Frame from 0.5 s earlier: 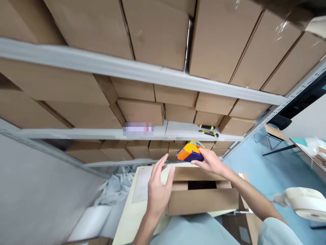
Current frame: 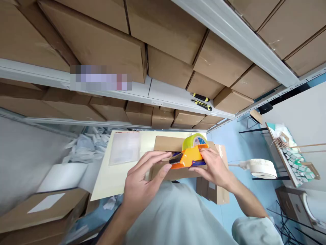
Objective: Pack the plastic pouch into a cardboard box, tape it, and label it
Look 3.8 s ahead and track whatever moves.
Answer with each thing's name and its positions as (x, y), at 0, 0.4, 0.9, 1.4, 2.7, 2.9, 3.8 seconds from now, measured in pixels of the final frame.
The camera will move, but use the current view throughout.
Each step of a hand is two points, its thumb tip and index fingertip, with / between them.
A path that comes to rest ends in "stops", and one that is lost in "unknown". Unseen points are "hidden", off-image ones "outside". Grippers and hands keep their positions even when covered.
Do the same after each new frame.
orange and blue tape dispenser: (190, 154) (188, 162) (184, 168) (201, 182) (182, 152) (180, 153) (179, 155)
long brown cardboard box: (176, 148) (176, 148) (176, 148) (176, 148) (176, 148) (176, 148) (173, 157)
left hand: (167, 163)/(172, 156) (164, 170)/(174, 167) (156, 173)/(166, 174) (132, 187)/(133, 188) (146, 154)/(145, 156) (149, 155)/(148, 157) (176, 168)/(155, 147)
right hand: (189, 169)/(197, 164) (190, 175)/(194, 168) (186, 182)/(193, 176) (204, 200)/(213, 190) (182, 160)/(192, 159) (179, 161)/(191, 159) (177, 163)/(188, 163)

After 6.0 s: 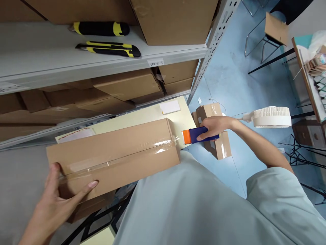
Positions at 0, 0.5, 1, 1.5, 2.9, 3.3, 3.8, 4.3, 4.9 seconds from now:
orange and blue tape dispenser: (199, 135) (196, 136) (182, 127) (164, 116) (1, 47) stops
long brown cardboard box: hidden hidden hidden outside (91, 174) (105, 166) (106, 169) (103, 170) (84, 180)

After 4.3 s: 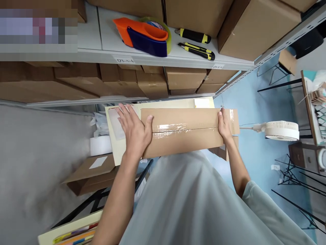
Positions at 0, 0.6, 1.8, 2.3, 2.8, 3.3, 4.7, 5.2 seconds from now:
long brown cardboard box: (182, 131) (180, 133) (172, 135) (171, 129) (172, 128) (171, 121) (194, 127) (194, 127)
left hand: (151, 116)/(127, 102) (157, 115)/(134, 99) unknown
right hand: (221, 111)/(224, 106) (198, 114)/(207, 101) (223, 114)/(211, 118) (204, 122)/(196, 116) (201, 110)/(193, 114) (217, 117)/(208, 115) (128, 132)/(129, 122) (74, 130)/(95, 119)

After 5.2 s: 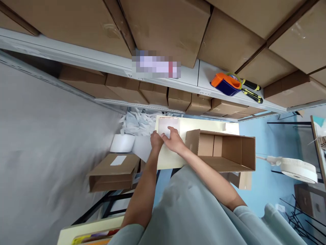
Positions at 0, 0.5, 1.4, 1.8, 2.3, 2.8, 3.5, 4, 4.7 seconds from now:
long brown cardboard box: (220, 150) (220, 150) (220, 150) (220, 150) (220, 150) (200, 142) (203, 140) (205, 141) (201, 139)
translucent white plastic pouch: (169, 127) (171, 125) (236, 153) (248, 151) (253, 155) (261, 141) (224, 143) (217, 142) (232, 143)
left hand: (165, 133)/(159, 130) (169, 131)/(164, 131) (224, 149)/(211, 144) (247, 152)/(229, 144) (250, 155)/(234, 146) (222, 162)/(221, 163) (201, 143)/(197, 135) (202, 144)/(198, 136) (199, 152)/(195, 147)
right hand: (160, 135)/(167, 127) (165, 131)/(171, 123) (260, 151)/(248, 153) (263, 148)/(254, 147) (260, 154)/(253, 150) (267, 146)/(264, 142) (225, 138)/(221, 138) (219, 141)/(214, 140) (246, 123)/(244, 124)

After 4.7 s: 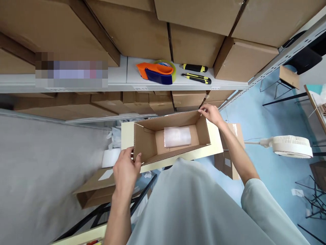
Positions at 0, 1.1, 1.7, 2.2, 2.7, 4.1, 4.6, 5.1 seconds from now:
orange and blue tape dispenser: (157, 72) (157, 72) (157, 72) (157, 72) (157, 72) (155, 72) (166, 114) (167, 133)
long brown cardboard box: (172, 137) (175, 136) (174, 138) (173, 138) (173, 138) (168, 144) stops
left hand: (140, 153)/(138, 149) (164, 143)/(136, 131) (158, 139)/(152, 131) (155, 139)/(143, 130) (156, 139)/(143, 130) (154, 86)/(149, 73) (137, 125)/(132, 115) (139, 145)/(143, 138)
right hand: (198, 110)/(198, 111) (202, 112)/(196, 115) (200, 130)/(198, 126) (199, 129)/(201, 125) (200, 129)/(201, 124) (156, 81)/(158, 73) (165, 126)/(170, 120) (171, 146)/(174, 138)

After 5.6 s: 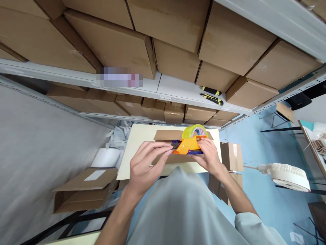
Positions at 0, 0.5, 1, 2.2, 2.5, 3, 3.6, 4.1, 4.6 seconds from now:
orange and blue tape dispenser: (190, 144) (190, 146) (191, 150) (191, 159) (192, 163) (193, 164) (193, 167) (192, 168) (184, 167)
left hand: (169, 150)/(174, 150) (168, 154)/(176, 152) (167, 158)/(174, 148) (171, 167)/(181, 155) (174, 165)/(188, 155) (178, 164)/(193, 154) (178, 160)/(193, 152) (174, 156)/(183, 141) (161, 161)/(162, 159)
right hand: (190, 154)/(191, 148) (189, 160)/(193, 151) (189, 165)/(195, 154) (192, 176)/(195, 164) (192, 180)/(195, 167) (193, 180)/(196, 168) (195, 185)/(196, 173) (198, 184)/(198, 174) (188, 182)/(192, 171)

